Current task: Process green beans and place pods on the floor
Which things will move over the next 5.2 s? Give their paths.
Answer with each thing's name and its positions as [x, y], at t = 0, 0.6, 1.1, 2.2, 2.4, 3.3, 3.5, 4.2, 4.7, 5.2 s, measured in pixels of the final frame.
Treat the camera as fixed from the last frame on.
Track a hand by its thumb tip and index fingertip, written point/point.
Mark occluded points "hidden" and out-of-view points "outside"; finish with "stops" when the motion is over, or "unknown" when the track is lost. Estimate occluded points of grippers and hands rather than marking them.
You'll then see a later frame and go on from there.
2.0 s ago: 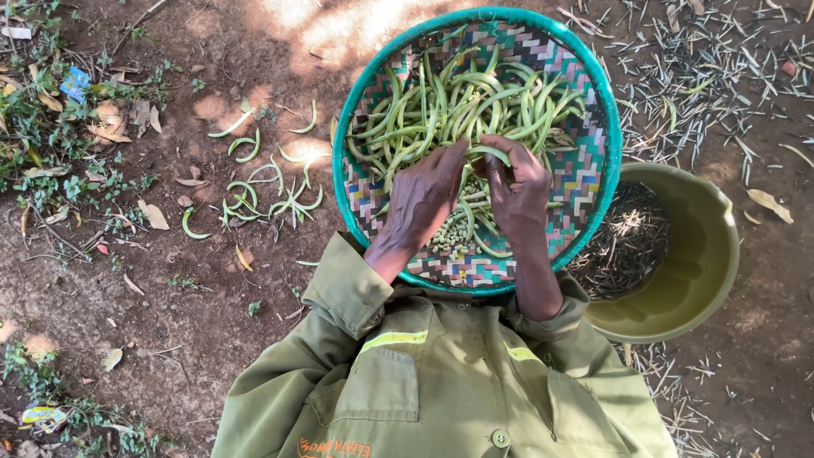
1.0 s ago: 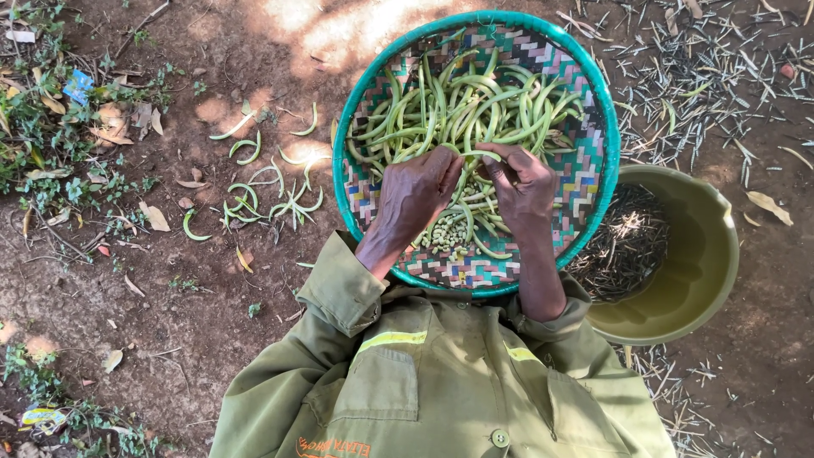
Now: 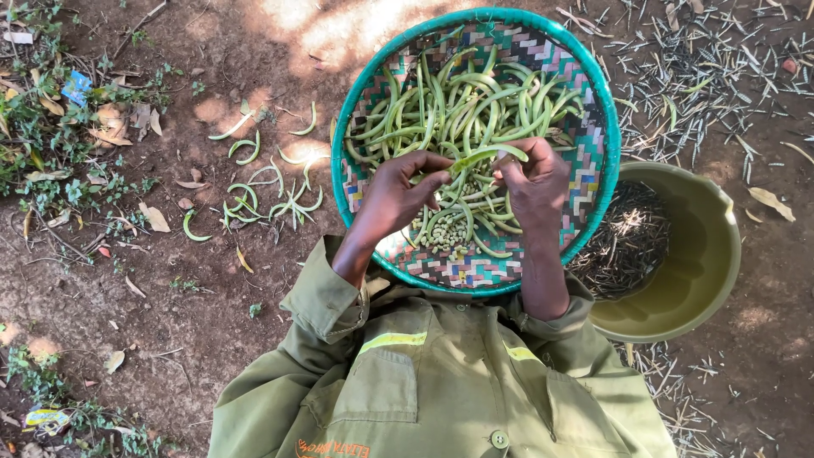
curved green bean pod: [486, 151] [471, 156] [467, 178] hidden hidden hidden hidden hidden hidden hidden
left hand: [446, 174]/[454, 163] [424, 160]/[449, 163] [451, 184]/[453, 181] [242, 177]/[226, 169] [342, 167]/[340, 168] [427, 194]/[439, 191] [425, 195]/[439, 190] [434, 189]/[442, 182] [438, 187]/[442, 189] [424, 177]/[435, 185]
right hand: [501, 155]/[503, 151] [500, 150]/[502, 141] [473, 174]/[470, 161] [412, 208]/[419, 210] [418, 228]/[417, 221] [467, 185]/[473, 171] [474, 178]/[472, 157] [449, 191]/[443, 179] [449, 192]/[451, 189] [449, 190]/[443, 183]

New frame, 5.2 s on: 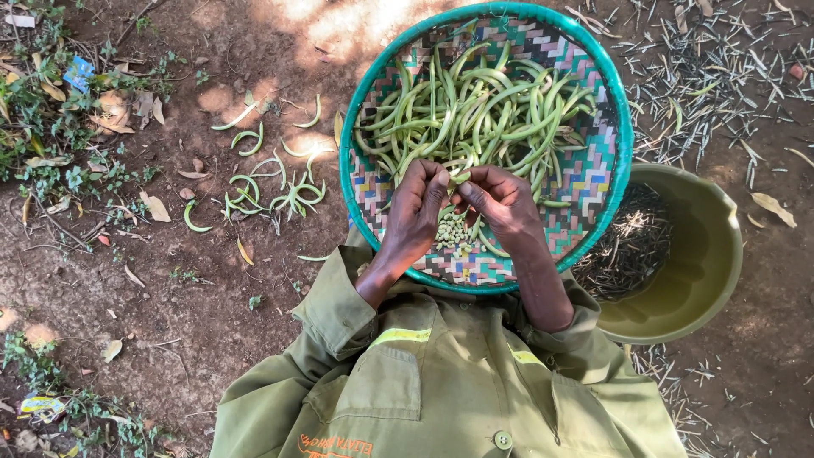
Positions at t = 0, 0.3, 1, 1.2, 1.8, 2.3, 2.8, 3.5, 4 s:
thin yellow-green bean pod: [460, 178] [460, 179] [452, 184] [461, 187] [462, 173] [210, 140] hidden hidden hidden
long pale green bean pod: hidden hidden hidden hidden hidden hidden hidden [520, 134] [513, 163]
left hand: [439, 173]/[449, 182] [448, 179]/[448, 184] [435, 180]/[439, 182] [449, 188]/[452, 184] [431, 189]/[428, 185] [227, 143]/[163, 158] [432, 208]/[417, 209] [450, 169]/[436, 155] [408, 139]/[411, 130]
right hand: [461, 186]/[455, 180] [458, 189]/[454, 180] [452, 200]/[445, 171] [464, 188]/[463, 177] [502, 172]/[498, 167] [478, 169]/[477, 159] [476, 173]/[475, 169] [514, 155]/[500, 143] [522, 158]/[495, 149]

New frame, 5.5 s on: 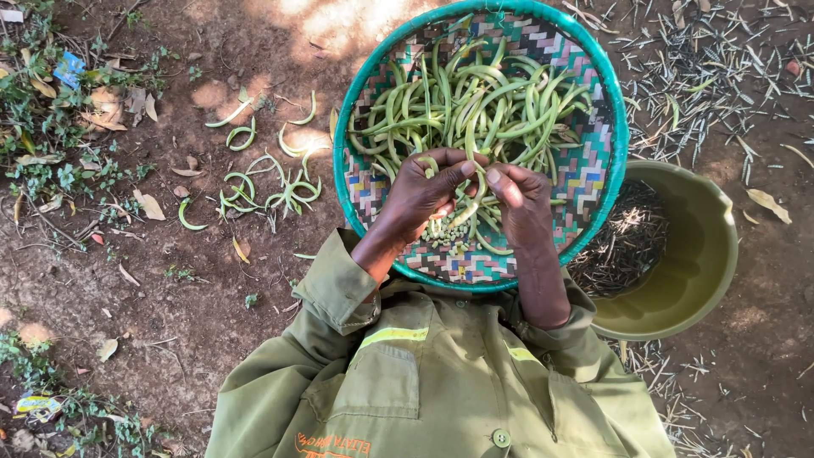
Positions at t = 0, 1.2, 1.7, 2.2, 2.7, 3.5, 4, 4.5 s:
long pale green bean pod: [472, 155] [442, 147] [433, 150] [79, 188] [201, 215] stops
short green bean pod: [429, 165] [419, 171] [415, 178] [189, 196] [409, 153] [415, 125] [365, 129] [456, 159]
long green bean pod: hidden hidden hidden hidden hidden [499, 140] [571, 127] [510, 139]
left hand: [470, 165]/[477, 161] [458, 154]/[455, 154] [456, 160]/[451, 161] [188, 200]/[123, 184] [425, 151]/[454, 127] [434, 115]/[462, 118] [378, 116]/[395, 116] [487, 156]/[485, 129]
right hand: [484, 169]/[479, 176] [453, 189]/[457, 171] [449, 195]/[450, 188] [520, 149]/[512, 143] [453, 180]/[449, 171] [484, 160]/[486, 160] [563, 133]/[557, 132] [511, 154]/[499, 149]

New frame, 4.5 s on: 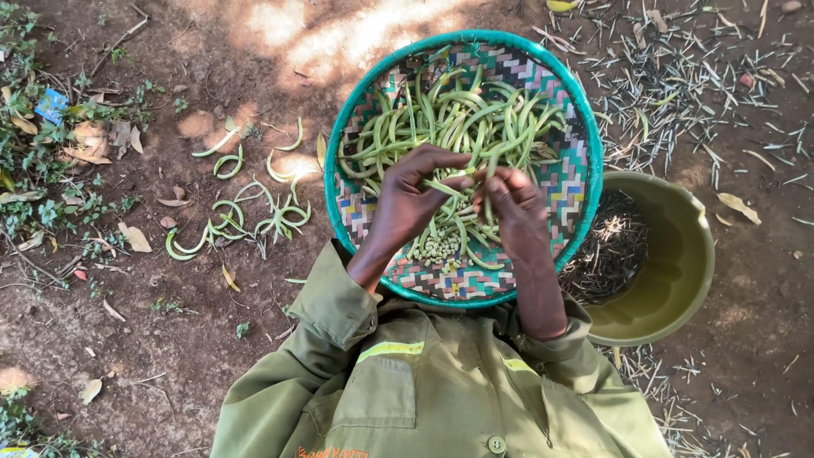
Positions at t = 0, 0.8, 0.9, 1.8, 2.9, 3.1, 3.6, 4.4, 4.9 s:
short green bean pod: [441, 187] [457, 193] [456, 193] [460, 199] [453, 196] [437, 188] [448, 212] [443, 199] [454, 201]
long green bean pod: [491, 165] [464, 185] [464, 185] [477, 185] [485, 188] [470, 169] [470, 199] [467, 174] [474, 177]
left hand: [470, 183]/[467, 158] [464, 186]/[471, 169] [463, 186]/[470, 170] [473, 192]/[474, 177] [471, 179]/[471, 171] [458, 166]/[456, 156] [467, 200]/[476, 183] [466, 184]/[469, 172] [465, 188]/[465, 180]
right hand: [493, 179]/[481, 174] [458, 203]/[455, 192] [458, 203]/[455, 193] [462, 204]/[458, 192] [465, 197]/[457, 188] [462, 197]/[449, 190] [462, 212]/[459, 215] [463, 207]/[453, 193] [459, 206]/[454, 198]

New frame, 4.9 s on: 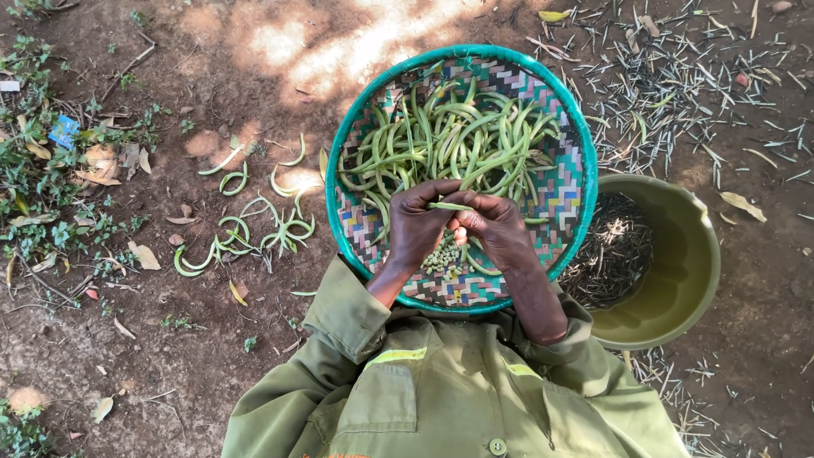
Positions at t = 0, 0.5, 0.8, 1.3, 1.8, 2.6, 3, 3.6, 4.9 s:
long green bean pod: [468, 182] [459, 176] [465, 177] [469, 183] [471, 184] [469, 183] [470, 195] [467, 194] [455, 213]
right hand: [455, 211]/[450, 204] [456, 206]/[450, 197] [459, 199]/[454, 192] [461, 205]/[455, 202] [460, 199]/[463, 198] [467, 187]/[462, 193] [469, 191]/[463, 197] [455, 206]/[450, 200] [462, 206]/[460, 199]

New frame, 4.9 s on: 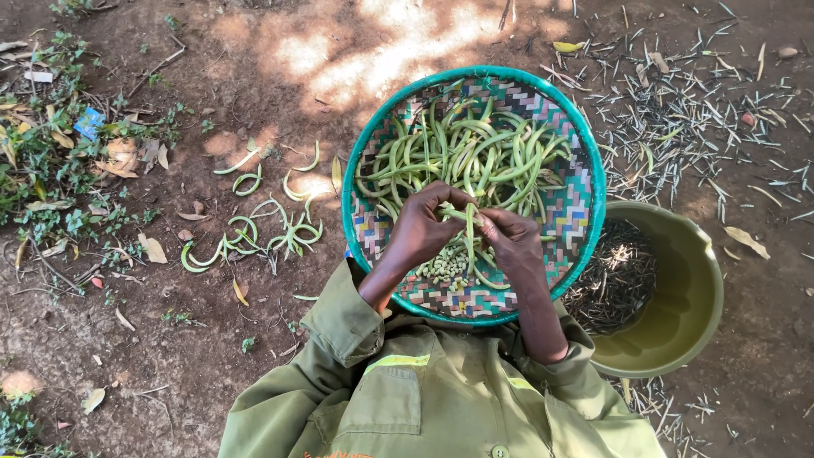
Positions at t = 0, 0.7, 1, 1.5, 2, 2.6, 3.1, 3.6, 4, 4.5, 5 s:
long green bean pod: [471, 224] [482, 218] [478, 212] [465, 203] [471, 203] [471, 202] [481, 237] [491, 231] [477, 229] [473, 237] [473, 241]

